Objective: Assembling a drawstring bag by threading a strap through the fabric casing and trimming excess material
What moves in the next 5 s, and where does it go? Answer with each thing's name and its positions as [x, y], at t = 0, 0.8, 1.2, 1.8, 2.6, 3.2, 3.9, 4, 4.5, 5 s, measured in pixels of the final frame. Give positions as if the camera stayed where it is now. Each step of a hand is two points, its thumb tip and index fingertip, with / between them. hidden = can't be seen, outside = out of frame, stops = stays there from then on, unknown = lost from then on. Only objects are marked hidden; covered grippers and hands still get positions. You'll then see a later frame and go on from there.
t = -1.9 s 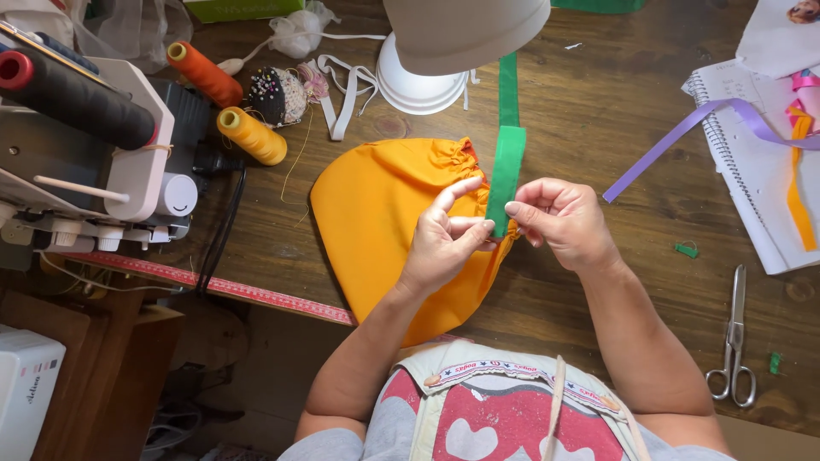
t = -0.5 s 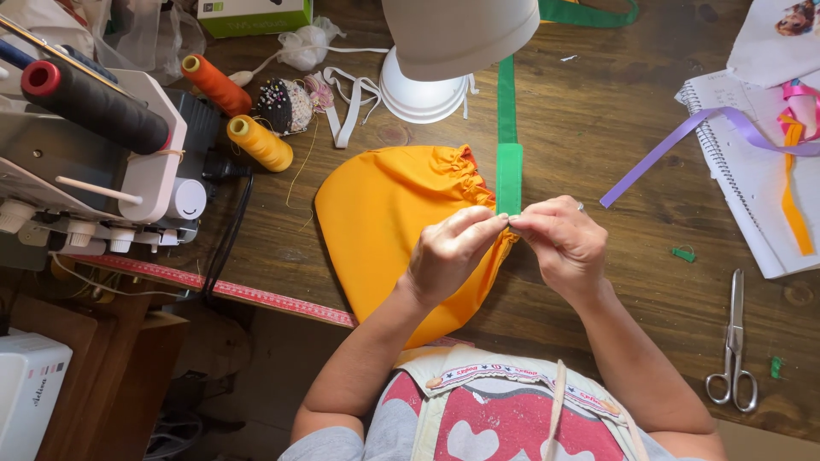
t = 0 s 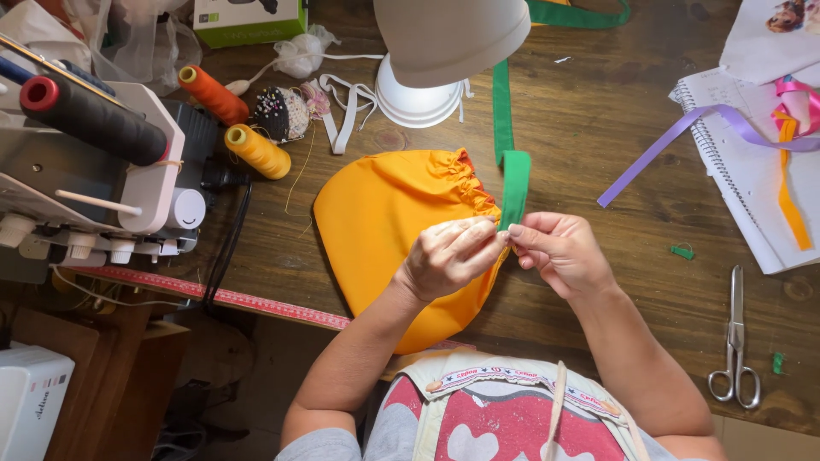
yellow-orange fabric bag: [391, 241] [408, 255] [417, 275] [469, 292] [487, 287] [498, 281] [499, 278] [497, 273] [491, 256] [491, 254]
green fabric strap: [506, 147] [509, 146] [506, 143] [517, 167] [542, 178] [539, 176] [551, 170] [551, 167] [539, 161] [563, 170]
left hand: [500, 238]/[502, 239] [459, 216]/[437, 175] [443, 228]/[452, 210] [454, 235]/[450, 244] [481, 265]/[488, 268] [504, 273]/[510, 264] [490, 257]/[494, 249] [480, 251]/[484, 236] [489, 218]/[490, 217] [506, 212]/[504, 207]
right hand: [511, 228]/[510, 230] [480, 188]/[478, 166] [482, 214]/[486, 214] [552, 247]/[551, 236] [592, 262]/[588, 247] [585, 259]/[583, 252] [593, 262]/[592, 254] [597, 257]/[602, 253] [583, 244]/[591, 246] [590, 225]/[593, 226]

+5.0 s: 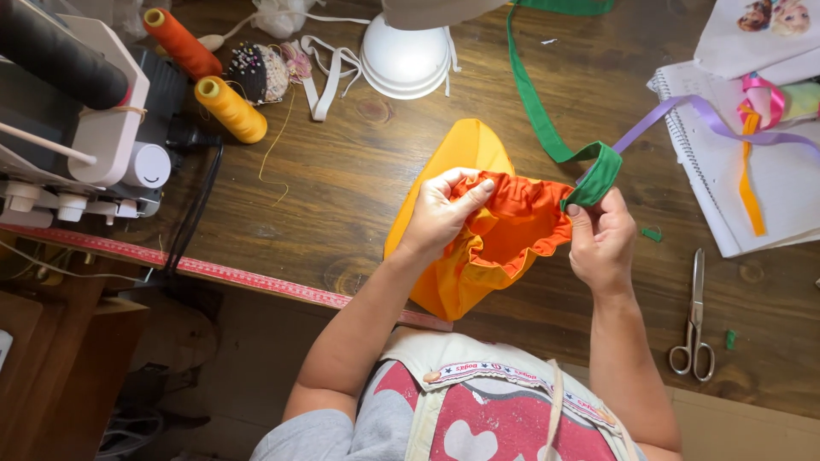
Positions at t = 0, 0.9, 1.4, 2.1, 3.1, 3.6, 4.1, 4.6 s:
yellow-orange fabric bag: [477, 224] [499, 226] [478, 192] [481, 191] [512, 250] [527, 202] [512, 220] [506, 257]
green fabric strap: [551, 143] [566, 131] [548, 160] [590, 153] stops
left hand: [493, 182]/[492, 178] [492, 214]/[490, 200] [493, 230]/[499, 246] [510, 254]/[520, 271] [508, 223]/[501, 203] [500, 228]/[468, 212] [475, 226]/[478, 217] [480, 242]/[486, 232]
right hand: [574, 199]/[577, 201] [598, 220]/[605, 225] [590, 238]/[592, 234] [535, 238]/[537, 237] [579, 205]/[576, 203] [527, 264]/[543, 268] [517, 242]/[524, 224] [505, 237]/[500, 222]

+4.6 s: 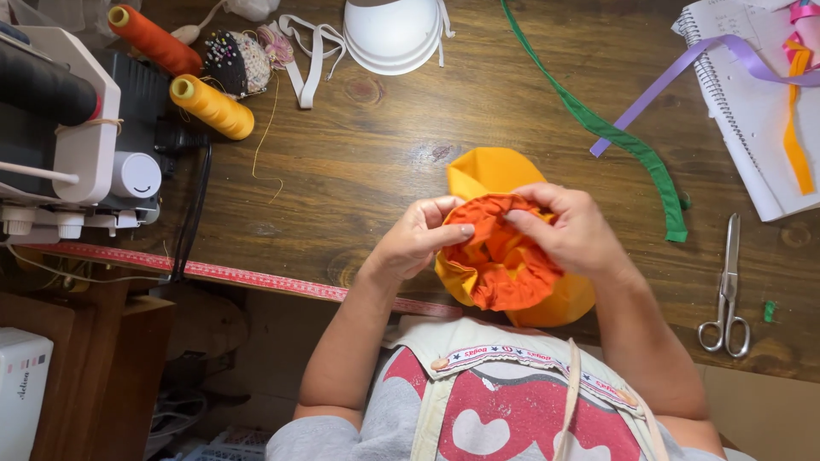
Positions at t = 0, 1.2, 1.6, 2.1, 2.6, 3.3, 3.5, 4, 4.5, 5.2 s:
yellow-orange fabric bag: [510, 241] [532, 238] [527, 231] [520, 235] [521, 237] [539, 214] [533, 217] [532, 219] [539, 232] [546, 230]
left hand: [480, 226]/[487, 215] [489, 218]/[508, 217] [466, 209]/[484, 203] [481, 217]/[477, 208] [507, 200]/[508, 210] [481, 191]/[486, 189] [468, 191]/[453, 194] [476, 190]/[475, 191] [526, 234]/[543, 191] [481, 227]/[486, 207]
right hand: [508, 219]/[503, 202] [543, 225]/[541, 225] [554, 213]/[546, 212] [580, 236]/[572, 212] [539, 236]/[545, 204] [582, 213]/[590, 218] [599, 233]/[602, 235] [610, 242]/[595, 238] [535, 257]/[540, 238] [609, 249]/[617, 238]

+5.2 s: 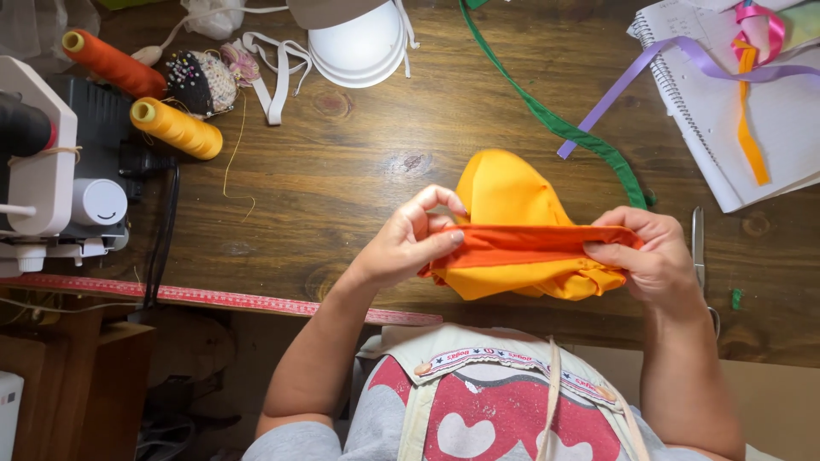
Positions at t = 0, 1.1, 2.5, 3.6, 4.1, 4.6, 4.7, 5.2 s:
yellow-orange fabric bag: [523, 233] [526, 240] [514, 244] [508, 264] [523, 236] [532, 249] [530, 245] [513, 232]
left hand: [459, 233]/[463, 214] [494, 234]/[492, 234] [445, 243]/[438, 224] [506, 247]/[511, 254] [510, 245]/[509, 239] [520, 255]/[524, 222] [520, 250]/[520, 231] [526, 234]/[531, 228]
right hand: [585, 249]/[592, 237] [578, 242]/[582, 236] [590, 240]/[591, 254] [520, 266]/[520, 270] [517, 246]/[524, 242] [528, 263]/[527, 258] [532, 254]/[530, 247] [532, 233]/[545, 228]

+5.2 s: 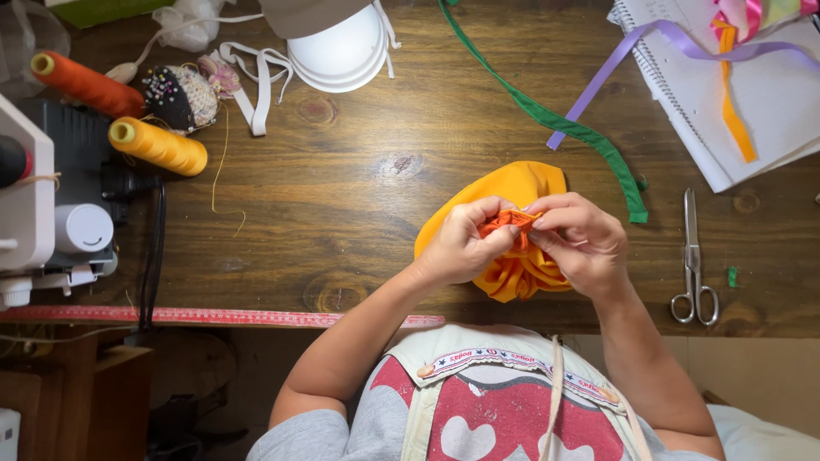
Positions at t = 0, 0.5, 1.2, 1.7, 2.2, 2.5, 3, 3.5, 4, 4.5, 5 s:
metal scissors: [692, 261] [692, 261] [692, 261] [669, 263] [571, 274] [586, 266] [623, 224] [620, 221] [608, 213] stops
left hand: [519, 231]/[523, 225] [524, 227]/[531, 220] [506, 215]/[510, 217] [506, 218]/[511, 218] [508, 223]/[512, 225] [505, 228]/[509, 231] [506, 237]/[509, 239] [505, 239]/[505, 245] [504, 244]/[507, 247] [502, 238]/[502, 244] [506, 247]/[508, 248]
right hand: [525, 231]/[537, 224] [526, 226]/[534, 217] [651, 217]/[690, 210] [667, 244]/[676, 236] [546, 254]/[552, 267] [547, 249]/[567, 248] [560, 236]/[573, 231] [558, 233]/[577, 231] [553, 233]/[565, 235] [556, 227]/[574, 224] [560, 237]/[565, 236]

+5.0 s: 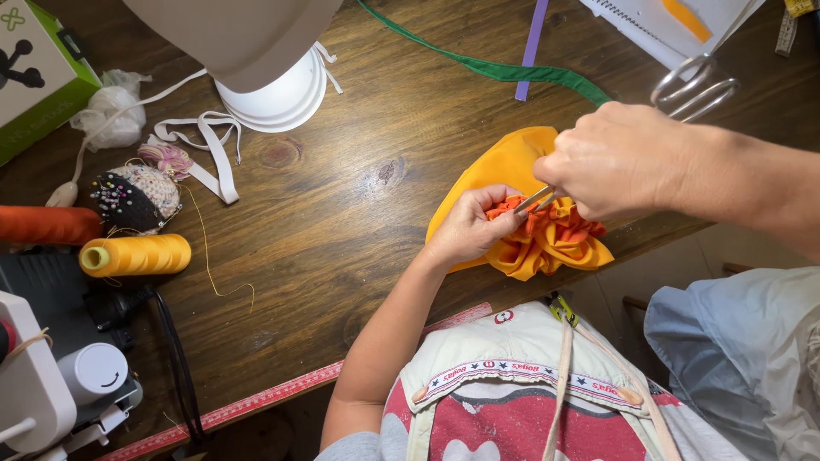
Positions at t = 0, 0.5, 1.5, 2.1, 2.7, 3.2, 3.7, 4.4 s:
yellow-orange fabric bag: [518, 205] [523, 221] [531, 220] [464, 186] [456, 193] stops
metal scissors: [628, 138] [598, 183] [639, 181] [549, 228] [521, 251] [502, 249] [512, 243] [503, 243]
left hand: [525, 215]/[527, 214] [537, 244]/[530, 226] [535, 232]/[528, 197] [479, 224]/[475, 216] [482, 226]/[481, 230] [482, 220]/[483, 228] [484, 217]/[488, 224] [485, 222]/[480, 209]
right hand: [578, 184]/[581, 180] [565, 210]/[580, 215] [594, 205]/[595, 203] [504, 216]/[510, 207] [486, 237]/[488, 231] [489, 227]/[484, 236] [485, 231]/[488, 230] [482, 243]/[491, 229]

